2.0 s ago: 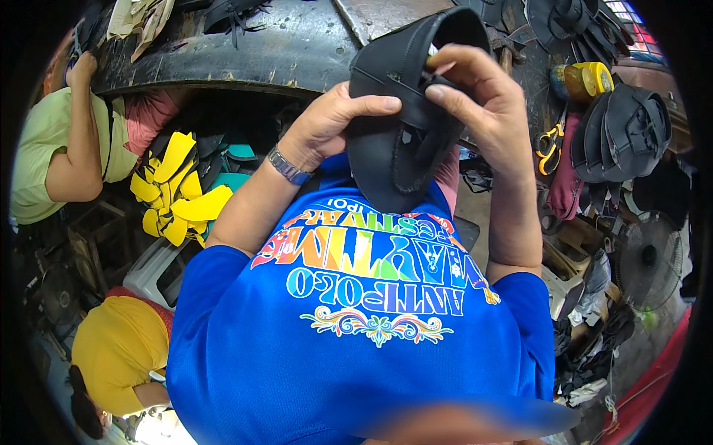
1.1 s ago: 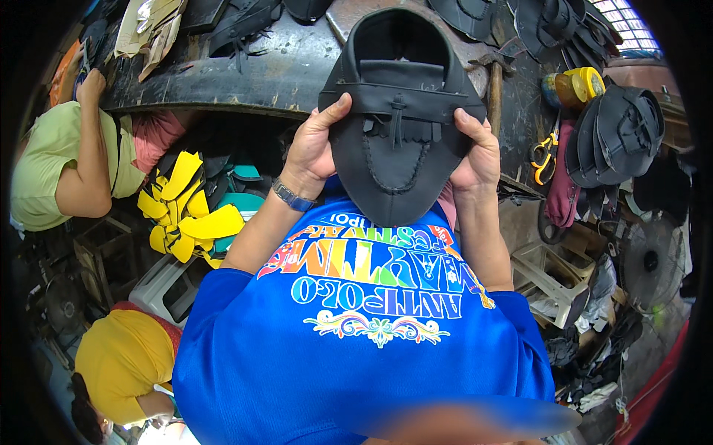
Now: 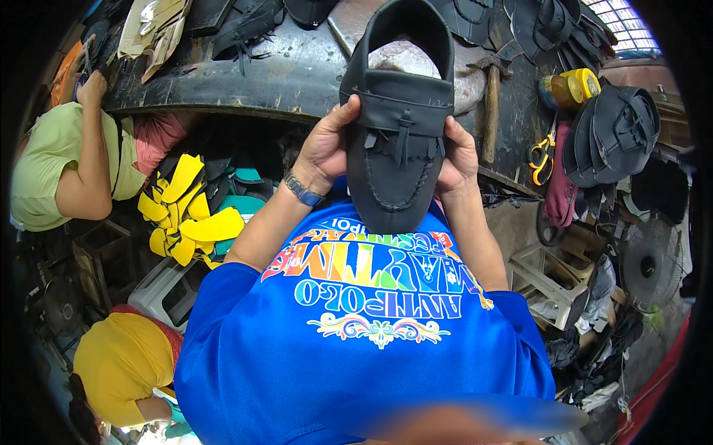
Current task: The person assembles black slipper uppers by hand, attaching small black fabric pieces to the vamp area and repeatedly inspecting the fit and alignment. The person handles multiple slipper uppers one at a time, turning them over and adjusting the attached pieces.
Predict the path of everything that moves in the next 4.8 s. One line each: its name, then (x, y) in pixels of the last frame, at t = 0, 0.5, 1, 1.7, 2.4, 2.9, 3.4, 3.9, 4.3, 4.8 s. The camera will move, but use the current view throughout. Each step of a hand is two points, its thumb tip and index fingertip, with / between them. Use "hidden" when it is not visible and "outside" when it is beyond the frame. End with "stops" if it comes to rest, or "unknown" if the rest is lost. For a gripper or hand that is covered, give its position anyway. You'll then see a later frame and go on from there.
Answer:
black slipper upper with tassel: (399, 117) (399, 115) (385, 36) (393, 51) (389, 53) (390, 61) (388, 54) (387, 62) (369, 71) (375, 70)
wooden-handled hammer: (491, 102) (491, 102) (491, 102) (514, 58) (441, 95) (458, 76) (418, 91) (493, 61) (412, 65) (423, 51)
left hand: (345, 98)/(375, 95) (333, 80)/(377, 81) (317, 21)/(318, 0) (340, 38)/(326, 8) (344, 38)/(328, 5) (344, 37)/(332, 6) (344, 37)/(333, 7) (326, 31)/(326, 9) (337, 20)/(342, 4) (340, 12)/(346, 5)
right hand: (448, 121)/(420, 100) (449, 113)/(433, 90) (402, 89)/(388, 63) (484, 104)/(518, 66) (452, 118)/(466, 77) (451, 117)/(461, 73) (431, 120)/(430, 82) (491, 103)/(504, 62) (425, 92)/(418, 55) (432, 85)/(430, 47)

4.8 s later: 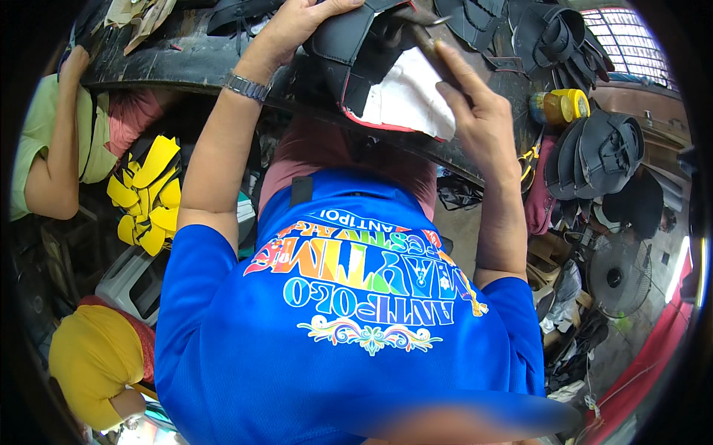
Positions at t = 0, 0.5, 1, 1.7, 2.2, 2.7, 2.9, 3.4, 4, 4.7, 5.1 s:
black slipper upper with tassel: (377, 65) (374, 63) (384, 68) (383, 68) (372, 66) (450, 45) (441, 95) (410, 118) (408, 122) (402, 123) (408, 122)
wooden-handled hammer: (432, 53) (428, 59) (489, 75) (468, 67) (497, 105) (498, 116) (498, 122) (499, 134) stops
left hand: (352, 0)/outside (352, 0)/outside (350, 1)/outside outside outside outside (392, 64)/(398, 43) (369, 94)/(379, 80) (371, 93)/(387, 85) (377, 109)/(388, 102) (389, 110)/(394, 102)
right hand: (435, 89)/(440, 51) (432, 81)/(435, 45) (464, 107)/(487, 70) (460, 94)/(481, 56) (488, 120)/(503, 94) (449, 112)/(451, 92) (499, 116)/(491, 89) (468, 129)/(452, 108) (461, 126)/(447, 107) (409, 154)/(416, 145) (356, 194)/(361, 189)

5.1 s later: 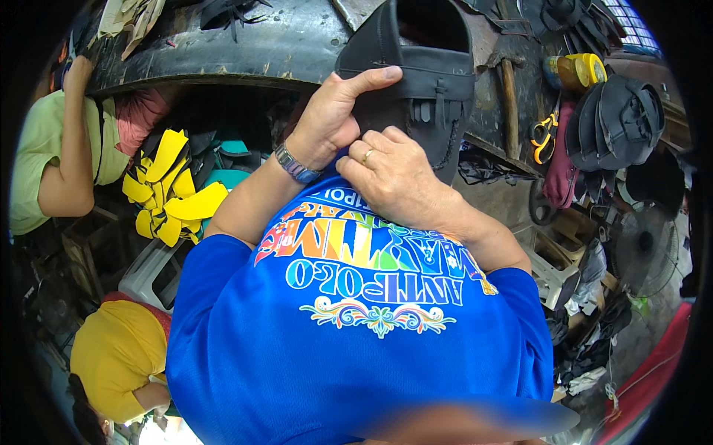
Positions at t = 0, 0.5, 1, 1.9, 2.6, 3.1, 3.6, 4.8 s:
black slipper upper with tassel: (410, 87) (401, 89) (405, 78) (409, 63) (407, 72) (408, 77) (418, 97) outside
plain black slipper upper: (477, 6) (477, 6) (477, 6) (477, 6) (477, 6) (477, 6) (477, 6) outside
left hand: (389, 77)/(395, 69) (389, 83)/(396, 65) (373, 56)/(392, 54) (341, 39)/(370, 33) (352, 36)/(385, 39) (360, 42)/(392, 46) (378, 68)/(397, 55) outside
right hand: (360, 166)/(365, 159) (427, 72)/(424, 56) (416, 99)/(433, 83) (472, 93)/(471, 68) (453, 86)/(431, 69) (468, 79)/(513, 51) (439, 91)/(440, 78) outside

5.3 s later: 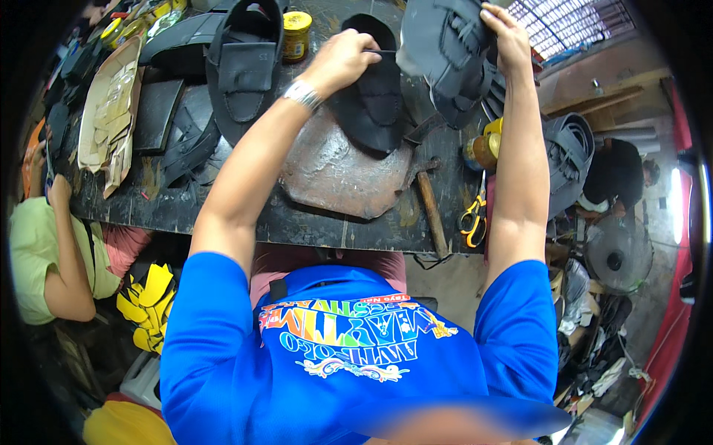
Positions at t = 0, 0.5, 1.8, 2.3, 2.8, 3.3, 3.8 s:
black slipper upper with tassel: (448, 53) (372, 67) (367, 71) stops
plain black slipper upper: (369, 87) (331, 198) (325, 219) (332, 225) stops
small black fabric strip: (423, 129) (423, 129) (350, 254) (360, 244) (356, 227) stops
left hand: (374, 57)/(370, 49) (315, 187)/(315, 169) (286, 198)/(317, 185) (302, 196)/(333, 187) (311, 212)/(339, 198) (312, 213)/(338, 200) (326, 226)/(339, 213)
right hand: (482, 15)/(479, 8) (389, 49)/(386, 31) (357, 240)/(354, 232) (362, 251)/(371, 243) (354, 223)/(363, 219) stops

